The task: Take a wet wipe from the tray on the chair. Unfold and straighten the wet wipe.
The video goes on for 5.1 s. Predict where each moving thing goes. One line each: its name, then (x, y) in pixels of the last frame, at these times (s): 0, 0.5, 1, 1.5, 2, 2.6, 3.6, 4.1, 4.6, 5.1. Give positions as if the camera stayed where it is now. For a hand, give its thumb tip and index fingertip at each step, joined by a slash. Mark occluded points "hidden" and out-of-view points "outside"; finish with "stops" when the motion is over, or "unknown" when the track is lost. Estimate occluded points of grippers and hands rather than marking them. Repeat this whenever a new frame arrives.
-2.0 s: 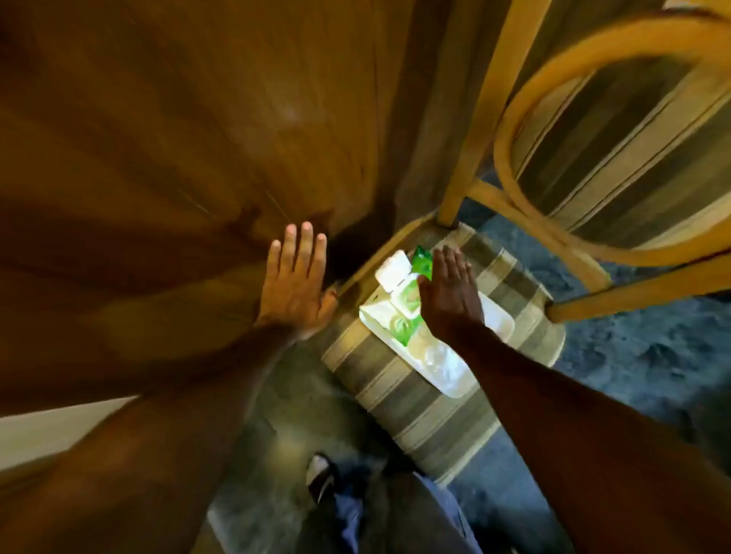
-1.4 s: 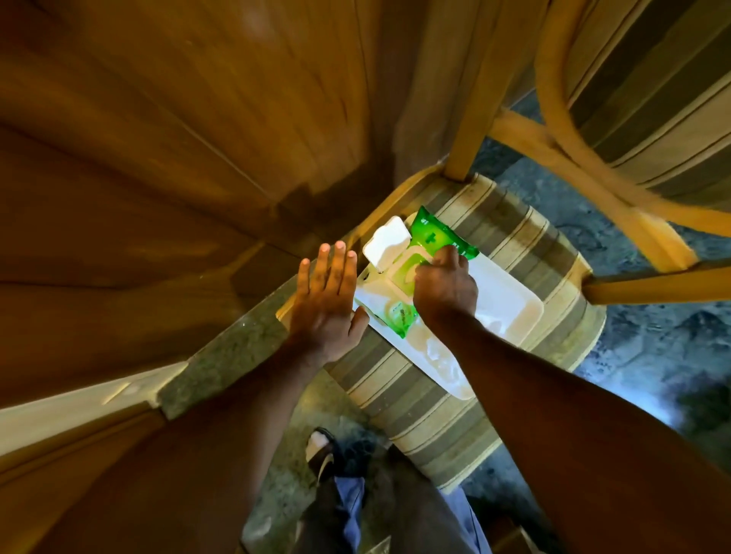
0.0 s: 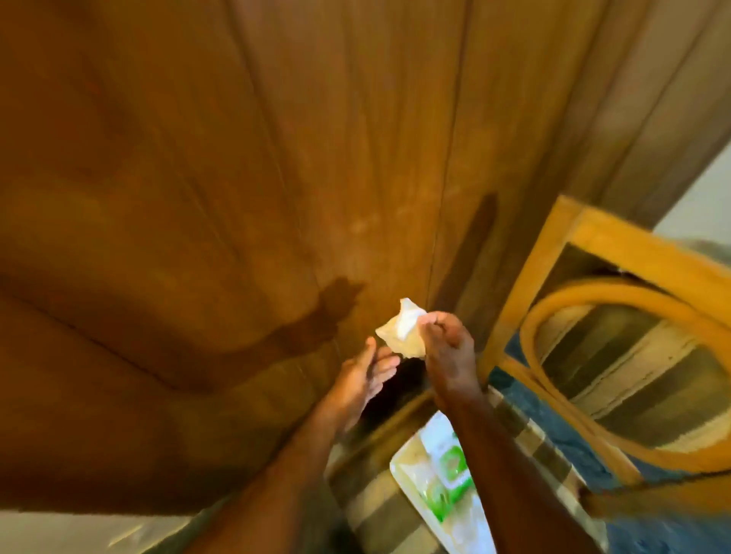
white wet wipe: (403, 329) outside hidden hidden hidden hidden hidden outside outside outside
left hand: (376, 345)/(398, 353) outside unknown
right hand: (422, 320)/(421, 321) outside unknown

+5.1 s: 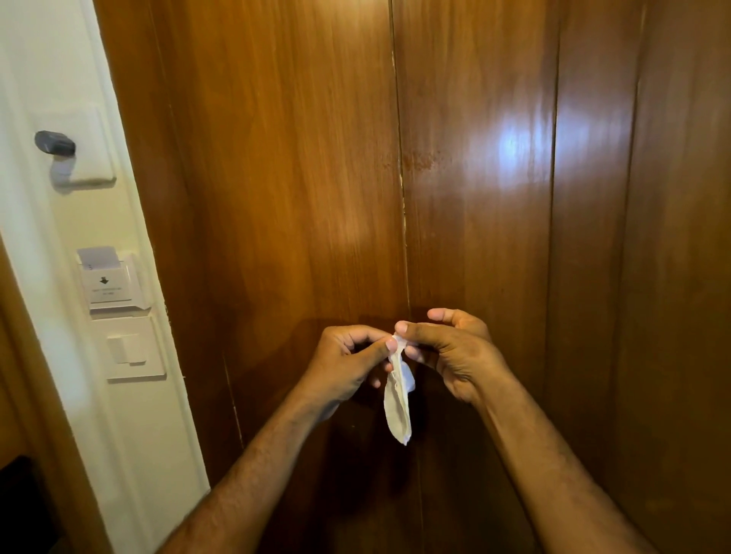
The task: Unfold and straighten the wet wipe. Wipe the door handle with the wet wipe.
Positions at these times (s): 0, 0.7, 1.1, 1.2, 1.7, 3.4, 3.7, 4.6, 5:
white wet wipe: (397, 392) (417, 411) (407, 391) (397, 380) (376, 407) (368, 454) (302, 488) outside outside
left hand: (395, 340)/(403, 345) (419, 355)/(424, 353) (395, 334)/(399, 336) (383, 328)/(393, 330) (378, 338)/(386, 348) (310, 361)/(326, 374) unknown
right hand: (397, 331)/(421, 312) (413, 342)/(429, 323) (418, 338)/(426, 339) (417, 341)/(419, 333) (388, 354)/(384, 351) (398, 467)/(400, 467) unknown

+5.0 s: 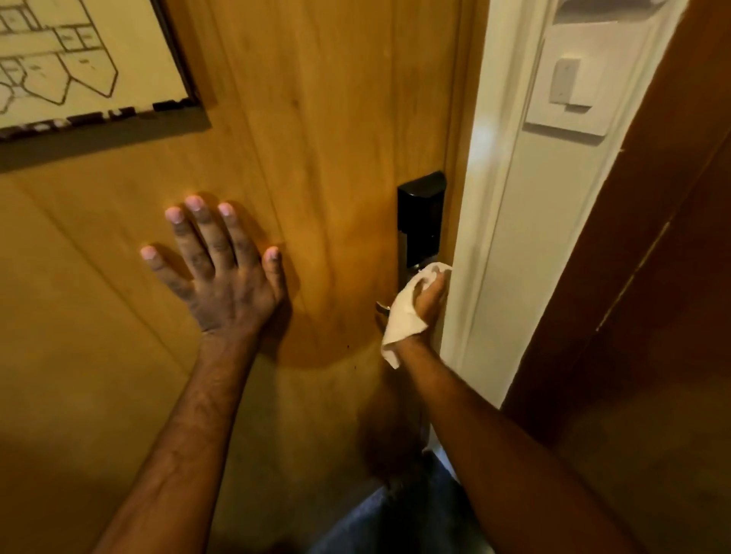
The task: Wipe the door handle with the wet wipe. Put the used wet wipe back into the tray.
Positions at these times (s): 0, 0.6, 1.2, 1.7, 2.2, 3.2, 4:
white wet wipe: (408, 311) (391, 318) (337, 316) (403, 308) (469, 262) (695, 483) outside
left hand: (265, 245)/(209, 205) (263, 244)/(207, 205) (264, 246)/(211, 206) (266, 246)/(217, 205) (269, 248)/(224, 207) (580, 371)/(562, 305) outside
right hand: (424, 273)/(441, 280) (398, 276)/(404, 282) (364, 292)/(368, 298) (410, 316)/(403, 307) (460, 263)/(465, 255) (705, 501)/(706, 492) outside

